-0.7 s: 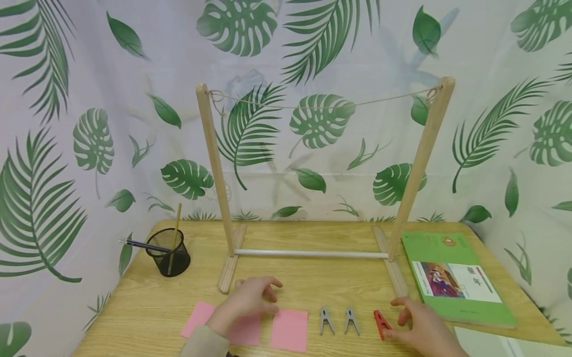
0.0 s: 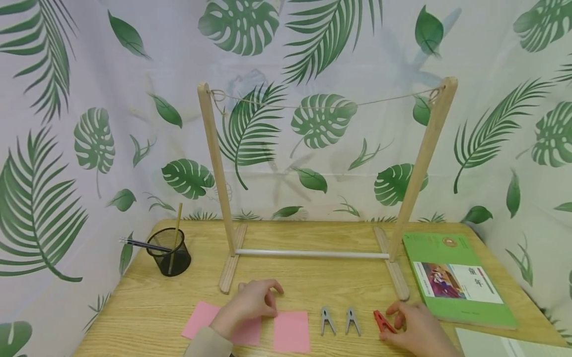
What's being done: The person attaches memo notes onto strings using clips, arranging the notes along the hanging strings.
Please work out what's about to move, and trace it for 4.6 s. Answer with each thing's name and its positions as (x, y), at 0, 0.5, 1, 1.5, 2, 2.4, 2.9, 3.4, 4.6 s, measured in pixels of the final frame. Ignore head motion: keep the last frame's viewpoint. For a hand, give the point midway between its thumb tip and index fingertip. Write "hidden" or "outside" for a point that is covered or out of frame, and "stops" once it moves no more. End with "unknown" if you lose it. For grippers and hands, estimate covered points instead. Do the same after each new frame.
pink memo note: (291, 332) (293, 324) (293, 322) (288, 306) (282, 293) (273, 279) (269, 268) (268, 254) (265, 224)
red clothespin clip: (383, 322) (383, 321) (388, 316) (390, 299) (379, 273) (369, 256) (361, 237) (354, 220) (333, 166)
left hand: (290, 294) (290, 298) (291, 291) (286, 279) (280, 268) (278, 256) (274, 245) (273, 233) (268, 204)
right hand: (383, 313) (385, 316) (388, 311) (393, 291) (382, 265) (373, 248) (366, 229) (361, 213) (341, 162)

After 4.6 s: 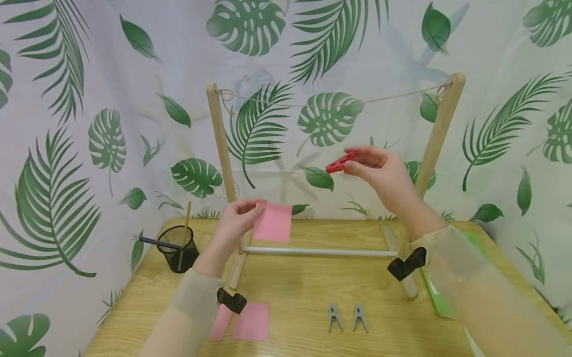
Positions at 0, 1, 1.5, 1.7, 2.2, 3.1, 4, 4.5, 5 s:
pink memo note: (273, 222) (271, 189) (272, 173) (271, 166) (269, 157) (269, 149) (273, 143) stops
red clothespin clip: (340, 164) (301, 104) (296, 87) (294, 88) (291, 91) (276, 95) (272, 113) (271, 117) (270, 118)
left hand: (275, 202) (274, 169) (275, 154) (274, 149) (269, 141) (268, 132) (270, 127) stops
right hand: (348, 160) (310, 103) (307, 87) (305, 87) (301, 88) (282, 89) (276, 109) (275, 113) (273, 115)

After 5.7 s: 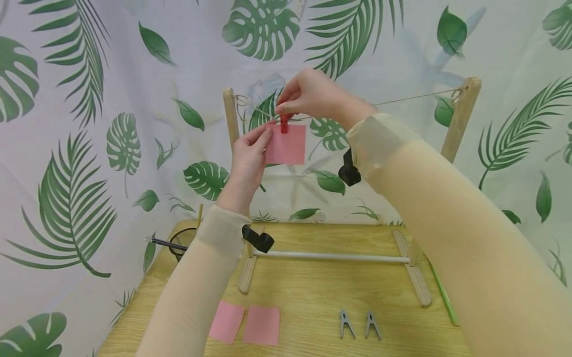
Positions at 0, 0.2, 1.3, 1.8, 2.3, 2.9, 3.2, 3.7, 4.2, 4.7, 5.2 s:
red clothespin clip: (284, 122) (284, 121) (284, 113) stops
left hand: (283, 129) (283, 129) (283, 130) (283, 133) (285, 134) (285, 135) (285, 136) (283, 138) (281, 146) (282, 163) (281, 185)
right hand: (287, 117) (286, 118) (289, 111) (290, 107) (289, 105) (291, 100) (293, 97) (306, 89) (335, 78) (348, 89) (355, 148)

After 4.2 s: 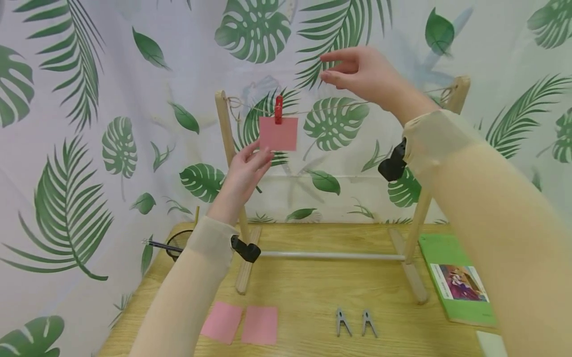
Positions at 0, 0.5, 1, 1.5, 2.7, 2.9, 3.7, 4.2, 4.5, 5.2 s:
left hand: (275, 147) (277, 164) (275, 186) (269, 203) (268, 255) (268, 261) (269, 277) (269, 283) (268, 285) (269, 293)
right hand: (326, 79) (338, 90) (346, 148) (364, 185) (381, 256) (381, 261) (377, 284) (375, 289) (373, 293) (370, 298)

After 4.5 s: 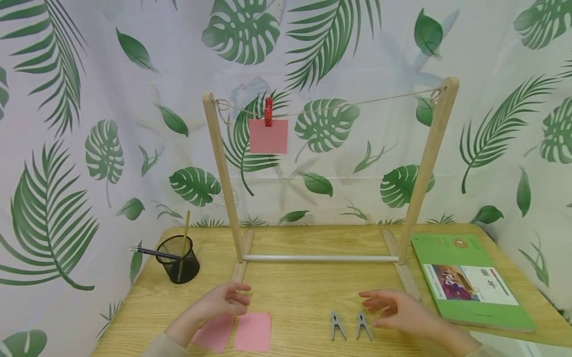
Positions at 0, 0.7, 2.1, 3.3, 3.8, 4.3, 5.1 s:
pink memo note: (253, 332) (257, 332) (257, 331) (260, 329) (261, 321) (258, 307) (257, 299)
gray clothespin clip: (363, 324) (363, 324) (363, 325) (367, 325) (371, 323) (374, 309) (379, 297)
left hand: (261, 289) (262, 298) (263, 309) (262, 302) (262, 296) (259, 289) (258, 281)
right hand: (367, 295) (364, 300) (361, 304) (366, 310) (367, 303) (372, 293) (375, 281)

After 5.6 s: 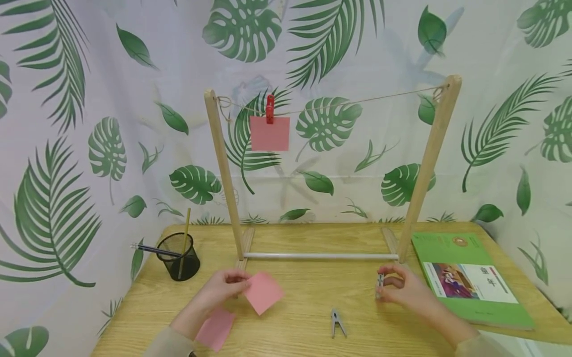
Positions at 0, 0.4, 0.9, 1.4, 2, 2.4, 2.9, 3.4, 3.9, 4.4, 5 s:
pink memo note: (263, 293) (265, 290) (267, 285) (273, 276) (281, 267) (283, 263) (288, 257) (294, 252) (300, 240) (305, 230) (308, 213)
gray clothespin clip: (380, 287) (380, 274) (383, 258) (385, 250) (381, 246) (379, 243) (378, 238) (376, 234) (375, 216) (375, 198) (377, 176)
left hand: (264, 272) (268, 267) (270, 261) (277, 253) (289, 245) (292, 240) (295, 234) (298, 229) (302, 217) (305, 207) (305, 195)
right hand: (376, 272) (377, 261) (382, 250) (383, 246) (379, 238) (382, 234) (382, 226) (378, 223) (379, 210) (381, 193) (382, 170)

